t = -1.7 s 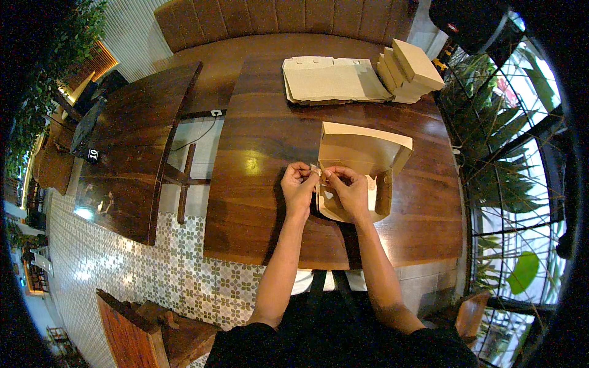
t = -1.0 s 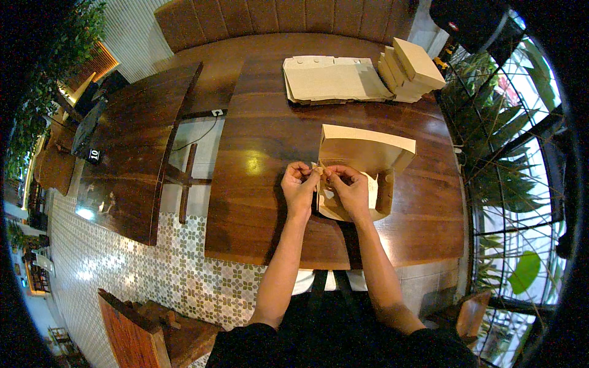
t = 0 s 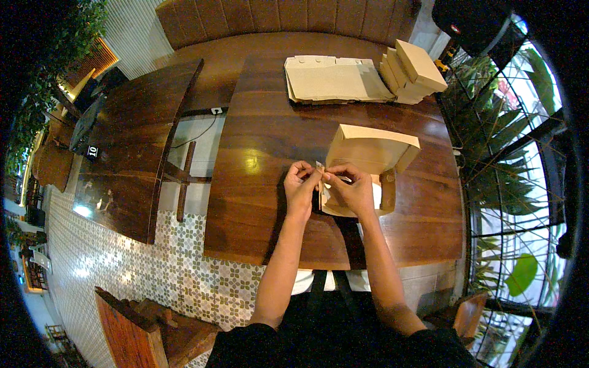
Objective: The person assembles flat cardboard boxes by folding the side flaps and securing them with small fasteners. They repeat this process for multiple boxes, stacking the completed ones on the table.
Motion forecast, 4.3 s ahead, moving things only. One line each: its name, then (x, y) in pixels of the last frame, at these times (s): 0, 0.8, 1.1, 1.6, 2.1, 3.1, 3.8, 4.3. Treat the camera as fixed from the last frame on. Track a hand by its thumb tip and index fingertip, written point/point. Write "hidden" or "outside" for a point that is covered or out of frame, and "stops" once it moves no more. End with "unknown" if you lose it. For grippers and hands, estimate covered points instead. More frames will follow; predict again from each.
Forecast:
brown cardboard box: (367, 170) (372, 172) (370, 173) (359, 169) (352, 168) (356, 168) (350, 163) (343, 164)
left hand: (320, 170)/(309, 165) (330, 172)/(330, 173) (330, 175)/(322, 168) (326, 163)/(320, 158) (304, 161)/(307, 158) (321, 178)/(309, 146) (324, 185)/(312, 152) (318, 183)/(310, 153)
right hand: (326, 177)/(329, 173) (335, 174)/(334, 174) (343, 178)/(343, 172) (385, 174)/(391, 169) (389, 170)/(389, 163) (389, 171)/(391, 158) (383, 190)/(382, 164) (370, 198)/(375, 171)

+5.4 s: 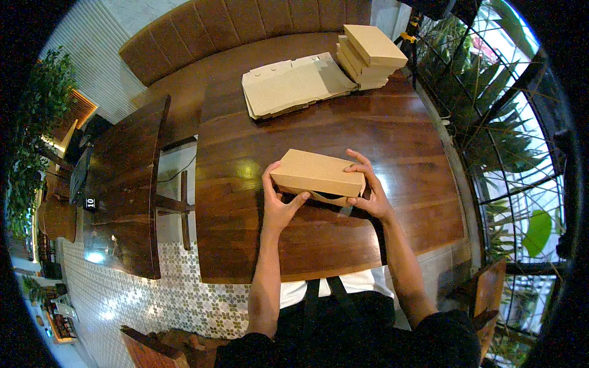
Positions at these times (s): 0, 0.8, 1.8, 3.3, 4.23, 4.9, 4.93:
brown cardboard box: (318, 177) (310, 174) (299, 176) (305, 164) (310, 177) (330, 177) (332, 177)
left hand: (310, 193)/(278, 162) (290, 167)/(267, 151) (334, 188)/(326, 176) (317, 203)/(303, 177) (306, 178)/(302, 158) (291, 165)/(288, 152) (291, 161)/(291, 149)
right hand: (347, 204)/(348, 172) (347, 179)/(348, 162) (340, 182)/(340, 165) (316, 203)/(333, 163) (318, 185)/(310, 162) (357, 181)/(360, 164) (360, 180)/(362, 164)

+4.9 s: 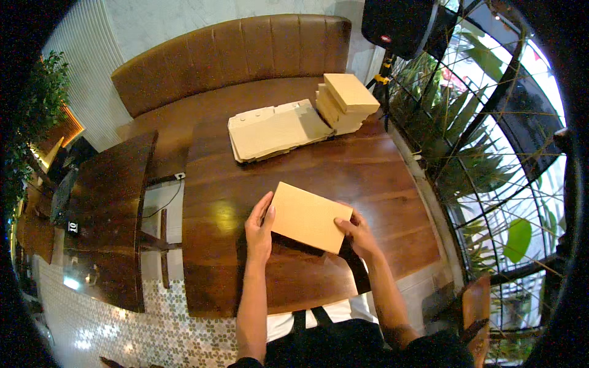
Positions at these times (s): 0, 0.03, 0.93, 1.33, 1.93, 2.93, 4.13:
brown cardboard box: (310, 217) (312, 217) (355, 82) (356, 87) (349, 85) stops
left hand: (275, 207)/(271, 194) (275, 203)/(274, 192) (272, 191)/(280, 187) (302, 105)/(302, 107) (324, 87)/(331, 88) (321, 83)/(310, 82) (266, 153)/(249, 138)
right hand: (335, 219)/(337, 204) (338, 218)/(339, 204) (381, 83)/(381, 90) (386, 83)/(369, 90) (363, 89)/(352, 93) (396, 104)/(396, 99) (312, 163)/(317, 142)

